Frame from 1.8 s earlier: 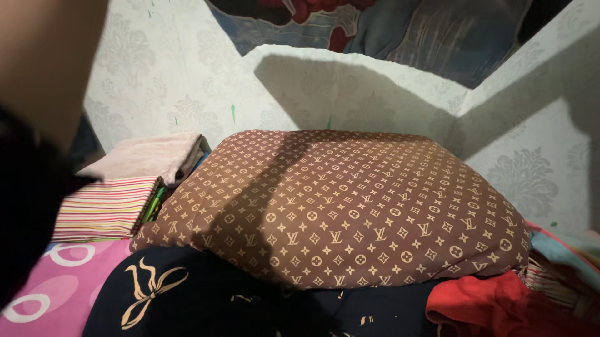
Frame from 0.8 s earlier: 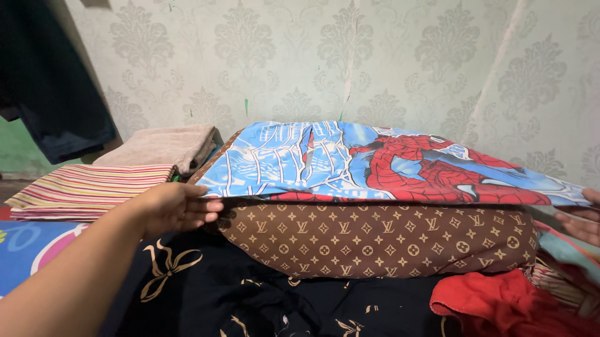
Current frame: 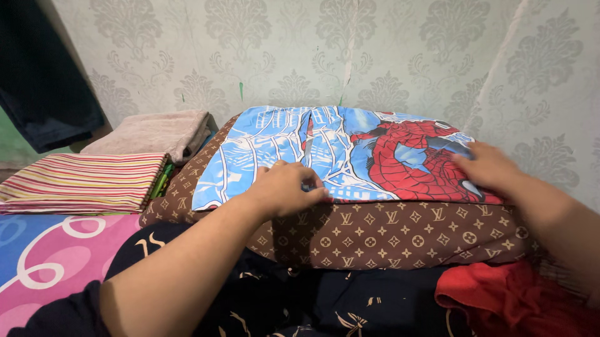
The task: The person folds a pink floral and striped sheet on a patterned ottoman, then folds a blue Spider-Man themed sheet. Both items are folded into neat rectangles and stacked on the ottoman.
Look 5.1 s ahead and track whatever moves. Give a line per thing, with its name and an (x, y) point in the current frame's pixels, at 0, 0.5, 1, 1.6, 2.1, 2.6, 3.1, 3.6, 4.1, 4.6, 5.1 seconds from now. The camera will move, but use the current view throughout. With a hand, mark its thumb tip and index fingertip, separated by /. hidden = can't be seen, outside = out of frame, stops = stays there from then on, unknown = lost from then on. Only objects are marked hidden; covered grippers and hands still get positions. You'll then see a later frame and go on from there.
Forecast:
blue Spider-Man sheet: (354, 157) (374, 157) (373, 156) (374, 157) (370, 157) (376, 157) (364, 161) (372, 164) (368, 163) stops
left hand: (324, 195)/(314, 190) (325, 180)/(316, 172) (336, 185)/(320, 163) (311, 192)/(314, 185) (332, 132)/(323, 131) (322, 138)/(322, 127) (317, 130)/(318, 129) (319, 127)/(317, 107) (319, 141)/(307, 117) (313, 146)/(302, 132) (327, 140)/(327, 128)
right hand: (451, 159)/(464, 145) (340, 162)/(352, 148) (378, 218)/(373, 187) (525, 218)/(508, 203) (502, 168)/(518, 164) (342, 155)/(355, 143) (406, 131)/(413, 132) (360, 121)/(371, 117) (327, 116)/(330, 108) (324, 120)/(320, 117) (322, 122)/(318, 113)

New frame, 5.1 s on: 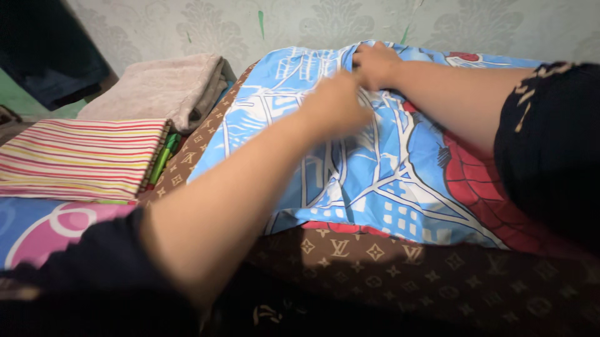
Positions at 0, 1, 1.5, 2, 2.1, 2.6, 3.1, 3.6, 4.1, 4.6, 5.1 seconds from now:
blue Spider-Man sheet: (422, 136) (421, 135) (433, 142) (439, 145) (435, 147) (444, 154) (422, 137) (417, 141) (418, 142) (402, 144) (396, 136)
left hand: (371, 115)/(371, 94) (360, 240)/(369, 224) (352, 263)/(368, 245) (216, 164)/(200, 158) (215, 172)/(203, 160) (223, 192)/(202, 162) (356, 219)/(352, 181) (340, 232)/(369, 199) (330, 189)/(322, 158) (349, 205)/(297, 155) (345, 200)/(298, 152)
right hand: (359, 77)/(353, 63) (360, 92)/(359, 87) (408, 125)/(409, 103) (322, 174)/(342, 184) (318, 169)/(343, 153) (329, 181)/(335, 141) (333, 97)/(333, 80) (347, 86)/(347, 66) (354, 101)/(356, 92) (271, 149)/(252, 140) (281, 85)/(283, 70)

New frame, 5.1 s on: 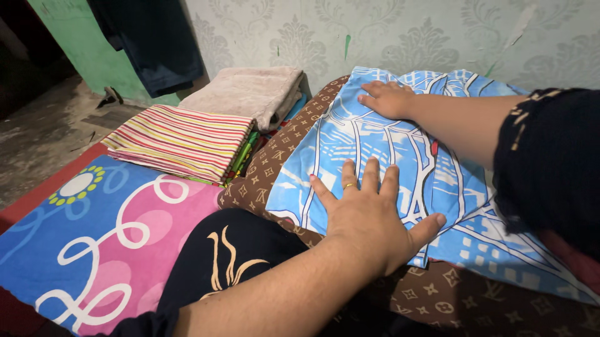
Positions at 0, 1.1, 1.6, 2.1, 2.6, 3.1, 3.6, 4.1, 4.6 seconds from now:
blue Spider-Man sheet: (487, 168) (544, 193) (543, 189) (563, 171) (423, 168) (452, 192) (584, 156) outside (546, 192)
left hand: (441, 223)/(388, 166) (300, 179)/(282, 159) (289, 168)/(286, 176) (277, 56)/(268, 61) (178, 133)/(166, 143) (210, 75)/(213, 84) outside (537, 328)/(555, 225) (462, 201)/(459, 162)
right hand: (361, 100)/(363, 86) (501, 218)/(496, 183) outside outside outside outside outside outside (599, 112)/(593, 109)

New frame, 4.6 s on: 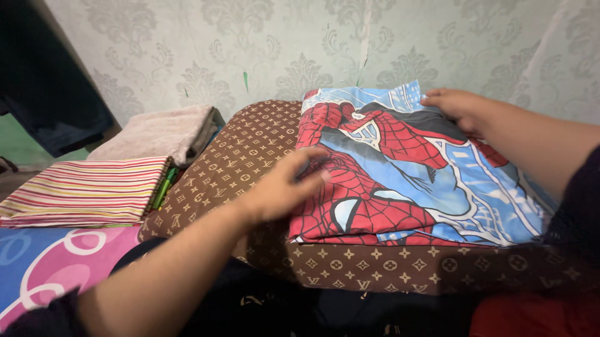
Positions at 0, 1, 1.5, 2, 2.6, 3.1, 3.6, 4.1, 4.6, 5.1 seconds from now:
blue Spider-Man sheet: (398, 164) (352, 172) (284, 176) (272, 180) (365, 58) (386, 50) (361, 150) (361, 153) (369, 157) (365, 164)
left hand: (325, 181)/(324, 155) (252, 145)/(253, 122) (202, 181)/(185, 170) (182, 223)/(186, 232) outside/(210, 18) (212, 38)/(232, 52) (248, 171)/(237, 178) (250, 194)/(239, 198) (230, 183)/(221, 198) (228, 187)/(221, 197)
right hand: (423, 103)/(422, 102) (440, 133)/(435, 117) (448, 140)/(444, 151) (399, 140)/(405, 154) outside (589, 24)/(570, 33) (515, 159)/(514, 176) (516, 163)/(525, 182) (535, 183)/(555, 207) (534, 199)/(555, 222)

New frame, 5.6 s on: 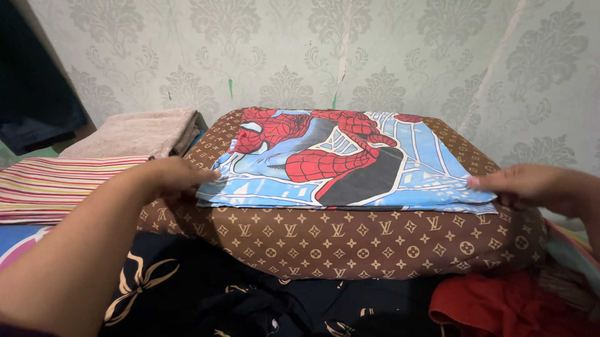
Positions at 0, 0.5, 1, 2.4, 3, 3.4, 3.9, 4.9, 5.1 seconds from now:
left hand: (219, 177)/(206, 186) (250, 121)/(245, 129) (254, 113)/(256, 112) (278, 135)/(261, 126) (329, 129)/(320, 119) (293, 123)/(278, 113) (269, 142)/(256, 130) (320, 208)/(309, 176) (287, 200)/(273, 171)
right hand: (470, 182)/(488, 201) (425, 122)/(429, 139) (413, 108)/(421, 117) (391, 139)/(397, 131) (339, 132)/(335, 122) (379, 122)/(383, 118) (409, 146)/(414, 135) (375, 186)/(375, 167) (408, 185)/(410, 168)

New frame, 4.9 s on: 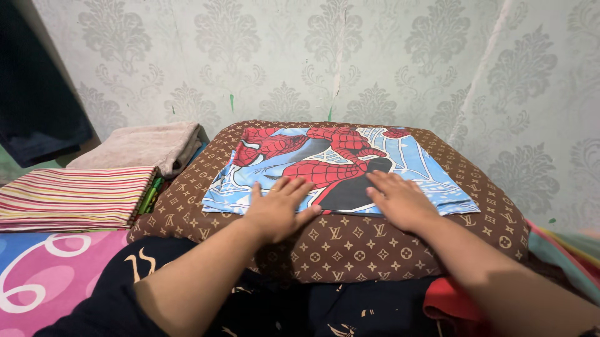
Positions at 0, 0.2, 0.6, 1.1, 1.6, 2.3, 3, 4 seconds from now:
left hand: (319, 211)/(308, 182) (288, 204)/(274, 178) (249, 191)/(231, 175) (247, 190)/(224, 175) (249, 189)/(225, 174) (244, 185)/(219, 172) (224, 188)/(218, 176) (220, 191)/(206, 176)
right hand: (370, 191)/(370, 173) (401, 189)/(403, 174) (436, 187)/(449, 172) (438, 189)/(448, 176) (437, 184)/(444, 170) (437, 184)/(445, 172) (446, 187)/(445, 178) (444, 187)/(442, 173)

